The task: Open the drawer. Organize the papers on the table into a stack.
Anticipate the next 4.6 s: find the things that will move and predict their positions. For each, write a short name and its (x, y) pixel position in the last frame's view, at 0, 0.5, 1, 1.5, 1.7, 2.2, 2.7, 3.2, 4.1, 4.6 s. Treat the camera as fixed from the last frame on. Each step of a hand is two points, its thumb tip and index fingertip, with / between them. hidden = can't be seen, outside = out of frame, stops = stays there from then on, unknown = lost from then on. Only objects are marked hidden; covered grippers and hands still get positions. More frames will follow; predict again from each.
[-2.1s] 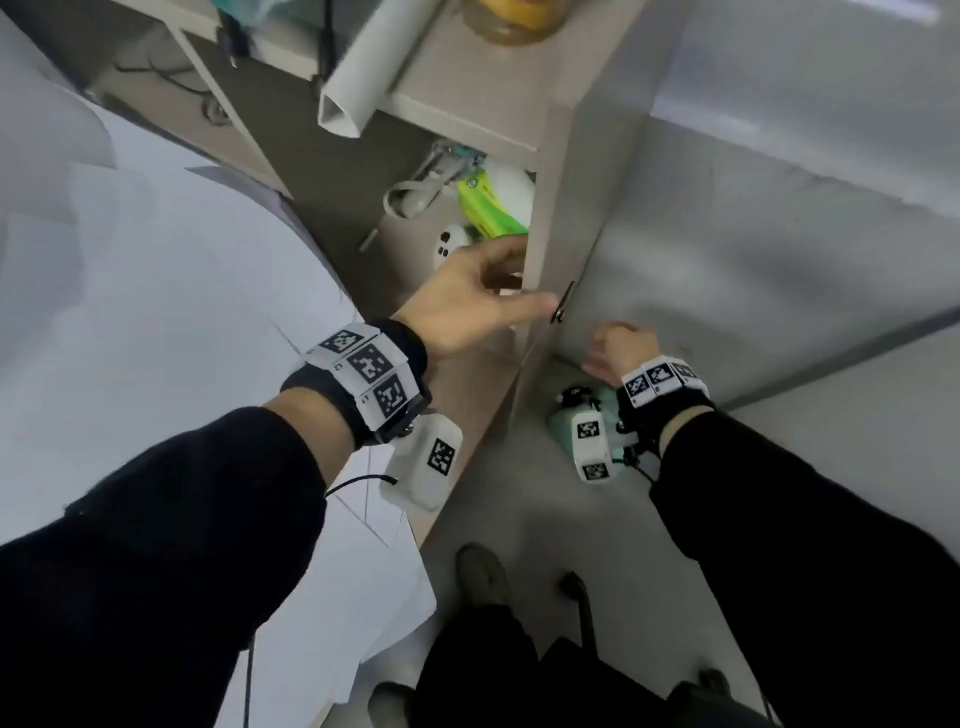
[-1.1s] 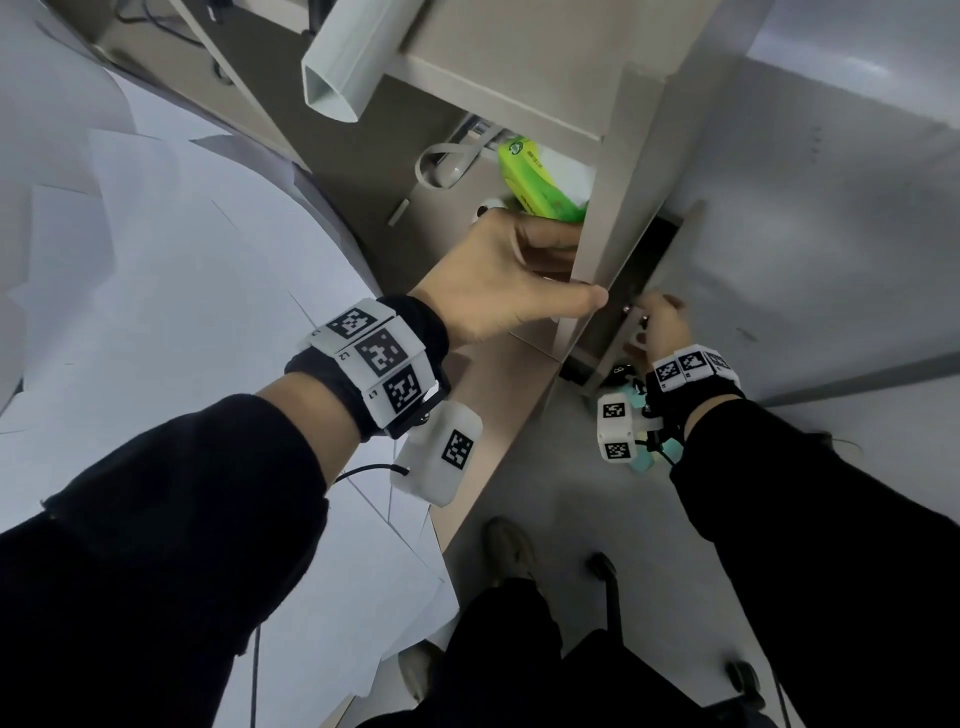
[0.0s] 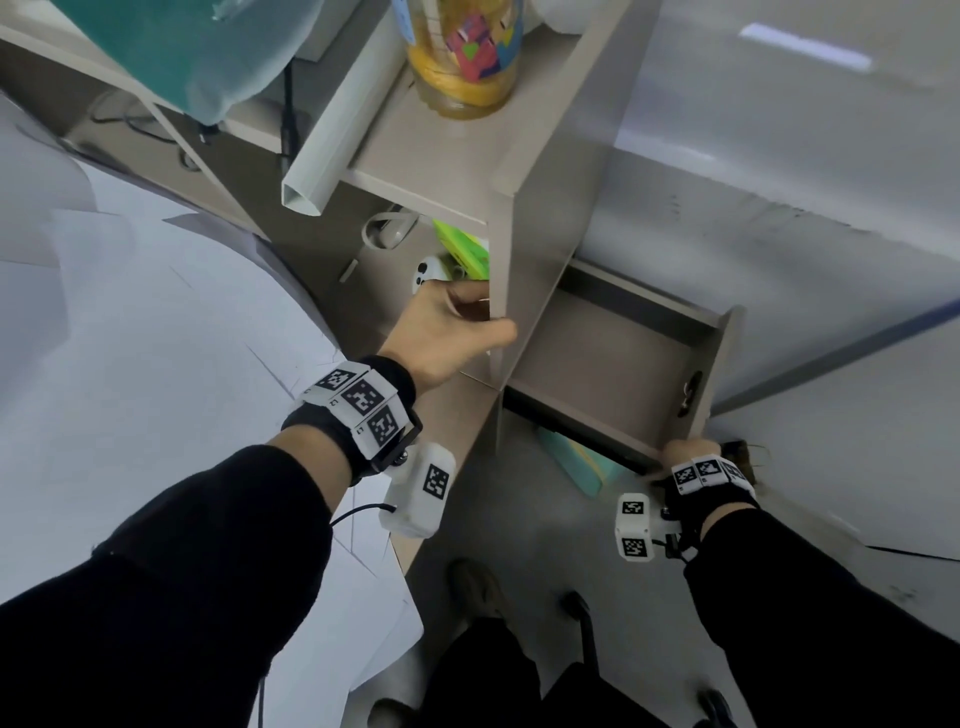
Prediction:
stack of white papers: hidden hidden hidden (252, 367) (252, 367) (239, 357) (83, 432) outside (71, 593) outside
left hand: (505, 329)/(522, 311) (512, 333)/(515, 305) (377, 341)/(387, 326) (68, 529)/(66, 521) (87, 524)/(64, 529) (94, 497)/(90, 492) (64, 480)/(77, 473) outside/(42, 535) (33, 679)/(55, 674) outside/(42, 679)
right hand: (662, 488)/(672, 468) (658, 483)/(673, 473) (534, 419)/(542, 424) (313, 408)/(368, 375) (301, 400)/(345, 378) (319, 399)/(339, 395) (196, 353)/(196, 362) outside (199, 509)/(239, 498) (149, 585)/(151, 578)

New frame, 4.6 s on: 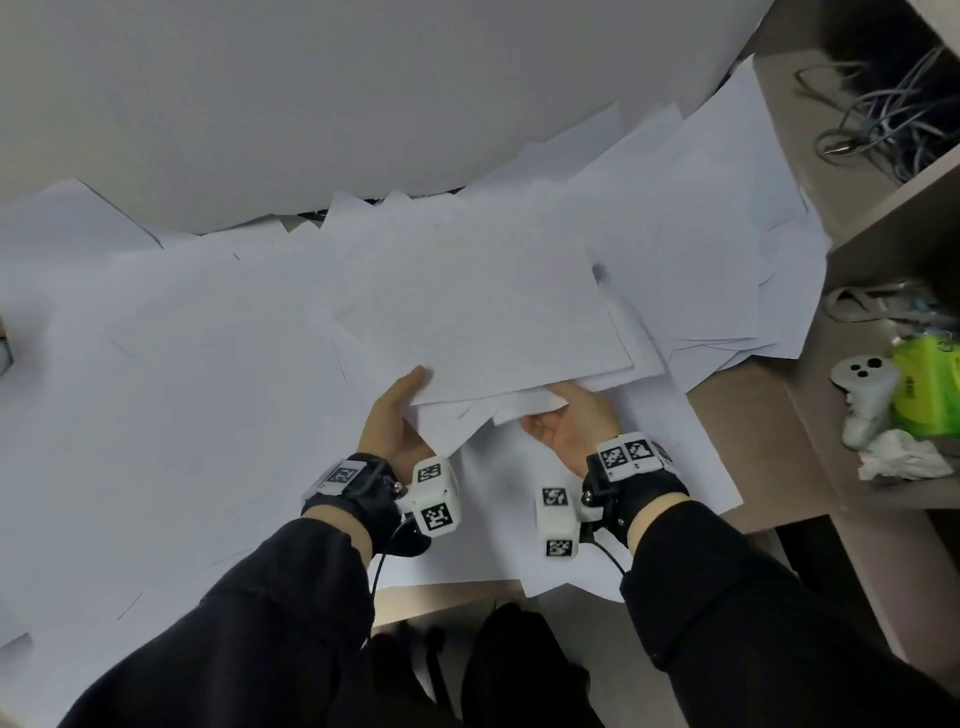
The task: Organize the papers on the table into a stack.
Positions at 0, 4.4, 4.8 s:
stack of white papers: (487, 330) (478, 423) (468, 425)
left hand: (440, 375)/(465, 379) (379, 402)/(379, 396) (390, 417)/(391, 393)
right hand: (542, 387)/(536, 382) (578, 388)/(591, 374) (525, 397)/(549, 350)

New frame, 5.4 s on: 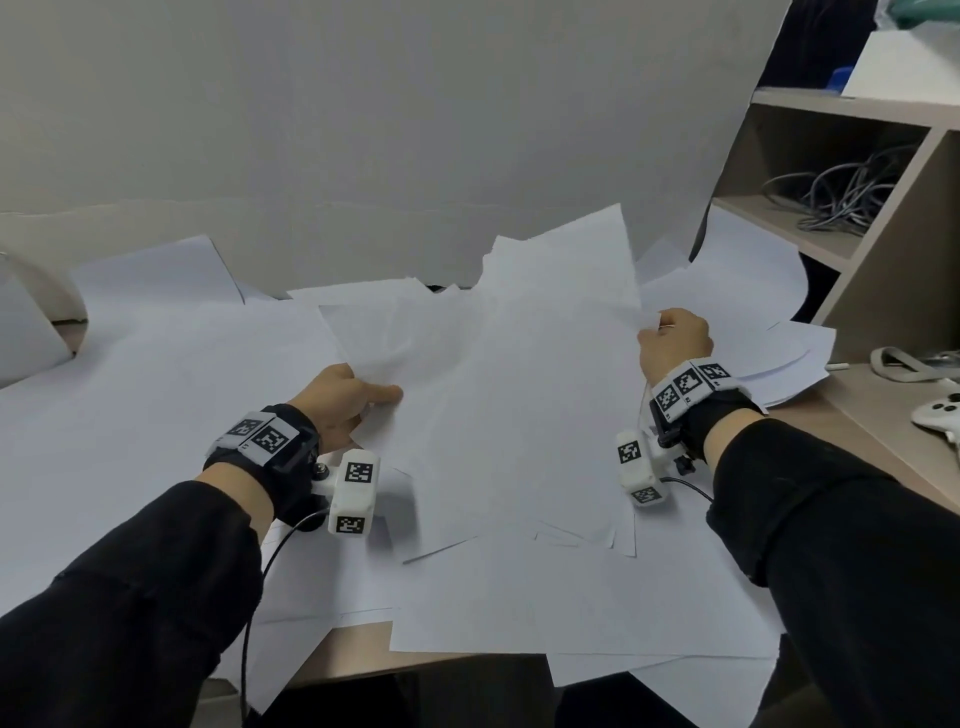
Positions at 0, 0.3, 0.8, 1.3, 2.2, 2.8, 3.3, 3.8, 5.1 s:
stack of white papers: (510, 405) (497, 406) (497, 407) (498, 418) (492, 390) (466, 383) (472, 380) (454, 372) (474, 438)
left hand: (399, 397)/(399, 388) (408, 409)/(423, 413) (393, 373)/(412, 377) (392, 370)/(410, 380) (406, 419)/(406, 401) (370, 403)/(364, 388) (390, 391)/(389, 375) (380, 366)/(379, 369) (403, 393)/(404, 391)
right hand: (651, 338)/(641, 336) (601, 350)/(605, 357) (585, 379)/(597, 362) (576, 380)/(572, 354) (557, 335)/(565, 342) (638, 323)/(637, 327) (581, 333)/(589, 340) (534, 368)/(546, 360) (533, 375)/(551, 325)

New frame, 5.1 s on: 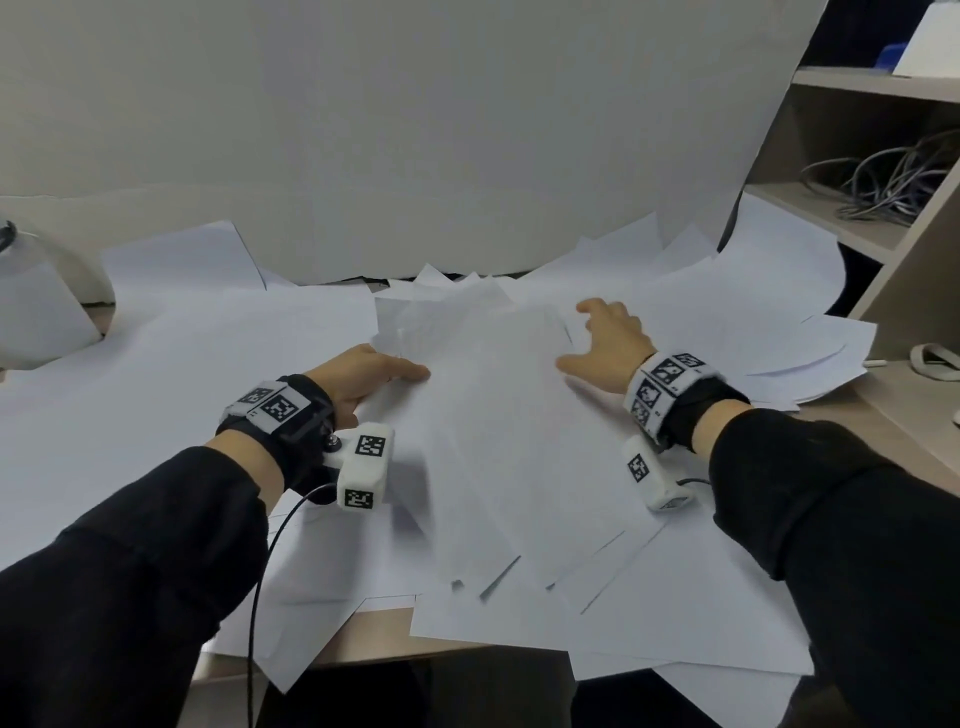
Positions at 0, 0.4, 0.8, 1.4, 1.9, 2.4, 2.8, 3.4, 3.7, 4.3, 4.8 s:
stack of white papers: (495, 428) (465, 366) (473, 347) (464, 374) (453, 377) (448, 342) (453, 379) (438, 353) (432, 347) (432, 372) (431, 387)
single white paper sheet: hidden hidden hidden hidden hidden hidden hidden hidden (586, 346) (604, 227) (523, 295)
left hand: (424, 381)/(424, 379) (405, 342)/(411, 362) (402, 346)/(410, 352) (368, 352)/(375, 365) (409, 378)/(401, 362) (401, 356)/(401, 337) (394, 368)/(391, 354) (372, 369)/(372, 344) (368, 361)/(369, 343) (362, 387)/(366, 371) (386, 378)/(390, 379)
right hand: (555, 366)/(575, 315) (399, 446)/(406, 356) (451, 383)/(446, 393) (550, 387)/(532, 395) (489, 444)/(473, 419) (533, 334)/(557, 323) (533, 381)/(540, 376) (590, 341)/(609, 343) (569, 340)/(583, 343) (675, 258)/(686, 247) (588, 323)/(586, 308)

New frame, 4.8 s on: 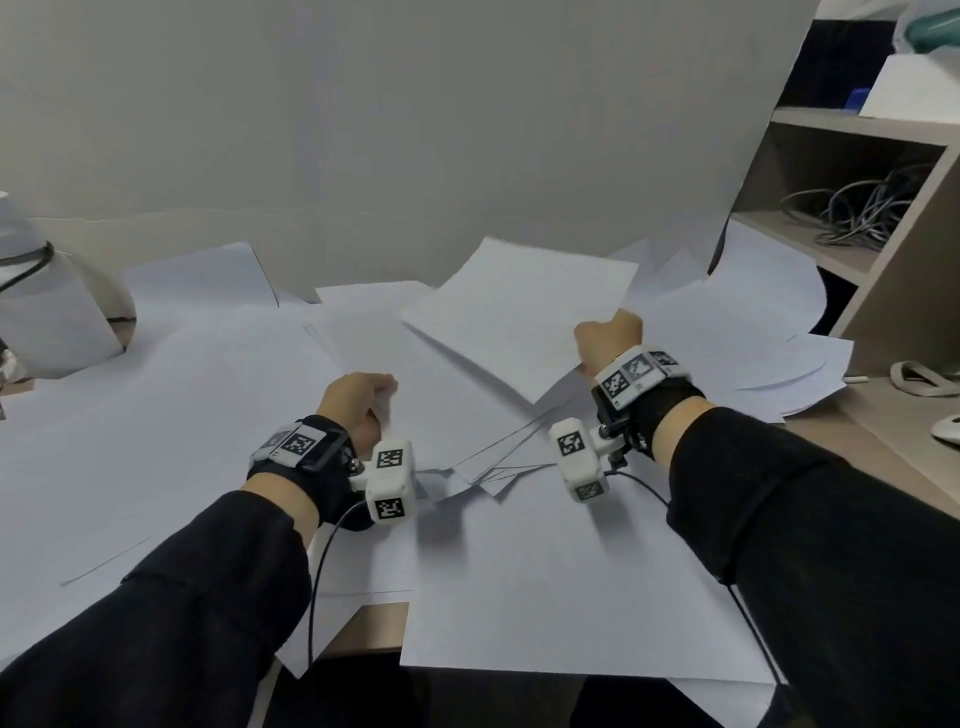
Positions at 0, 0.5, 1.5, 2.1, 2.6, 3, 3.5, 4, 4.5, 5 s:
stack of white papers: (435, 398) (440, 403) (435, 376) (465, 398) (570, 363) (584, 394) (577, 397) (535, 383) (537, 360) (518, 356)
single white paper sheet: (522, 312) (448, 380) hidden hidden hidden hidden hidden hidden hidden hidden
small bunch of white sheets: hidden hidden hidden (751, 326) (751, 326) (755, 294) (762, 244) (796, 114) (607, 329) hidden
left hand: (393, 389)/(396, 390) (397, 403)/(389, 391) (361, 382)/(362, 375) (402, 410)/(400, 398) (518, 370)/(515, 353) (530, 393)/(531, 380) (499, 408)/(492, 400) (481, 399)/(477, 388) (473, 357)/(482, 360) (470, 375)/(457, 375)
right hand: (582, 338)/(581, 324) (509, 388)/(515, 390) (637, 322)/(622, 330) (583, 375)/(577, 380) (801, 352)/(832, 381) unknown

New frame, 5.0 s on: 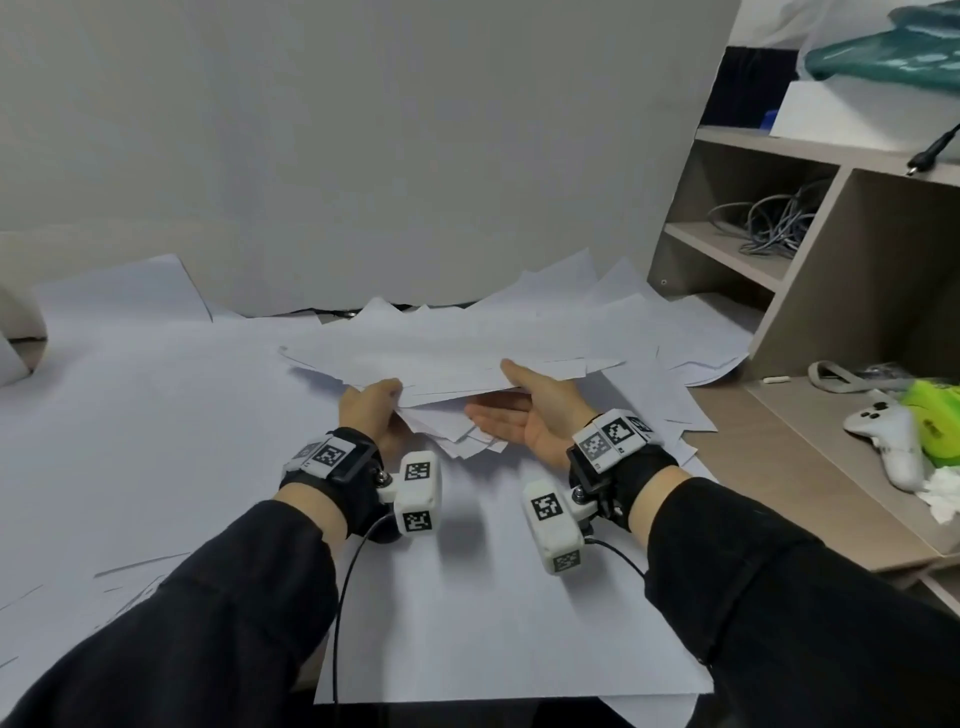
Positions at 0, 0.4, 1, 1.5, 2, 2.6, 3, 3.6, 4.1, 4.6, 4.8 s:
stack of white papers: (458, 368) (474, 400) (449, 394) (440, 409) (431, 411) (404, 367) (406, 370) (413, 358) (413, 341) (423, 305) (420, 279)
left hand: (411, 389)/(398, 389) (367, 390)/(375, 397) (400, 380)/(397, 396) (380, 419)/(375, 406) (377, 359)/(389, 393) (347, 394)/(350, 376) (349, 351)/(347, 330) (330, 327)/(347, 341) (330, 309)/(349, 287) (344, 261)/(359, 250) (343, 270)/(341, 242)
right hand: (496, 368)/(491, 382) (580, 354)/(574, 385) (520, 405)/(521, 398) (540, 395)/(546, 390) (515, 422)/(514, 415) (472, 342)/(509, 348) (464, 335)/(502, 326) (483, 319)/(478, 300) (490, 329)/(478, 320) (503, 296)/(496, 280) (497, 269)/(504, 249)

